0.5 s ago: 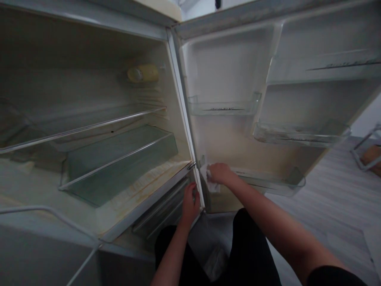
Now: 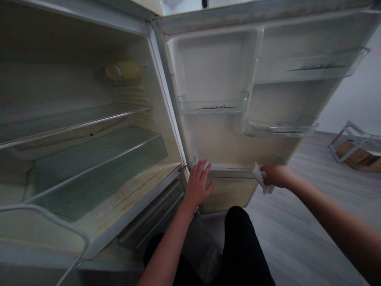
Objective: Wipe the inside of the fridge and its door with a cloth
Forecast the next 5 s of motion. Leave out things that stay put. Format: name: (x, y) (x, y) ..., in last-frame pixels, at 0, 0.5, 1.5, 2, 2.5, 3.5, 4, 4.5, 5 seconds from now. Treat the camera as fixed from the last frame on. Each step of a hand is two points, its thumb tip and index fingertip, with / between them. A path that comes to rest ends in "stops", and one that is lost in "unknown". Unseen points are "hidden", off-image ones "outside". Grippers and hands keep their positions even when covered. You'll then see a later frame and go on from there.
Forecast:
white cleaning cloth: (262, 179) (239, 171) (294, 171) (279, 186) (247, 184) (271, 186) (209, 200) (284, 192) (231, 196)
white fridge door with clear shelves: (250, 99) (238, 101) (238, 100) (238, 100) (239, 100) (242, 100) (244, 103) (242, 104) (240, 102)
left hand: (211, 181)/(211, 166) (219, 176)/(218, 166) (209, 175)/(209, 169) (207, 176)/(208, 170) (208, 176)/(208, 170) (207, 177)/(208, 171) (206, 178)/(207, 171) (209, 178)/(205, 173) (210, 177)/(206, 172)
right hand: (267, 182)/(262, 177) (239, 173)/(237, 168) (295, 178)/(292, 170) (307, 184)/(290, 172) (265, 176)/(250, 165) (291, 180)/(280, 167) (227, 179)/(212, 176) (293, 182)/(289, 176) (257, 183)/(243, 173)

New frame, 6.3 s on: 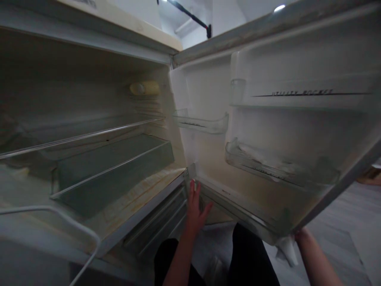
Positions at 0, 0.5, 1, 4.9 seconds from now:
white fridge door with clear shelves: (250, 131) (226, 150) (148, 135) (118, 145)
left hand: (209, 201)/(199, 183) (189, 250)/(181, 217) outside/(110, 266) (170, 221)/(168, 223)

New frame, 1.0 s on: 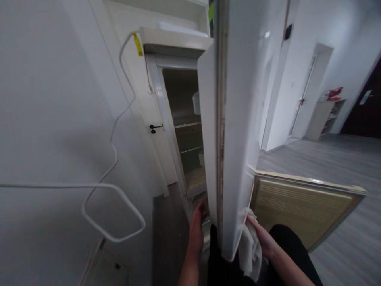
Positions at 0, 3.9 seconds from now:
white fridge door with clear shelves: (232, 127) (208, 132)
left hand: (197, 209)/(203, 200) (225, 199)/(223, 201)

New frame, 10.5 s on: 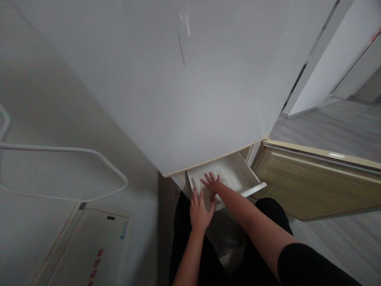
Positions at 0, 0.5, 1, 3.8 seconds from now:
white cleaning cloth: (213, 183) (227, 181) (210, 187) (249, 159)
right hand: (210, 200)/(202, 180) (231, 195)/(229, 169) (199, 197)/(195, 186) (248, 175)/(243, 162)

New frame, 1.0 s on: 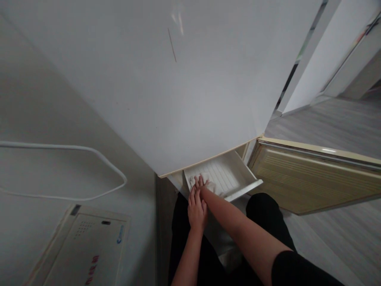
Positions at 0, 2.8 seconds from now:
white cleaning cloth: (207, 187) (245, 157)
right hand: (196, 197)/(193, 185) (245, 173)/(239, 161)

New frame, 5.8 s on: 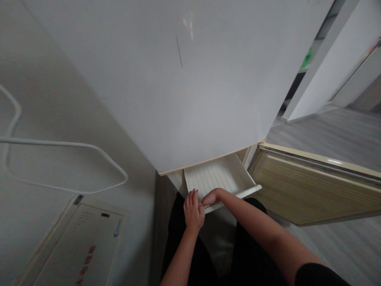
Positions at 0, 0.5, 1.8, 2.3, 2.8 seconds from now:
white cleaning cloth: (232, 190) (234, 188) (250, 181) (256, 180) (246, 191)
white plastic freezer drawer: (218, 182) (218, 183) (217, 185) (215, 180) (211, 169)
left hand: (198, 204)/(197, 191) (199, 204)/(197, 191) (220, 227)/(219, 209) (221, 202)/(230, 190) (215, 176)/(219, 163)
right hand: (195, 208)/(199, 209) (238, 187)/(243, 195) (248, 188)/(252, 181) (264, 189)/(256, 190) (254, 188)/(246, 191)

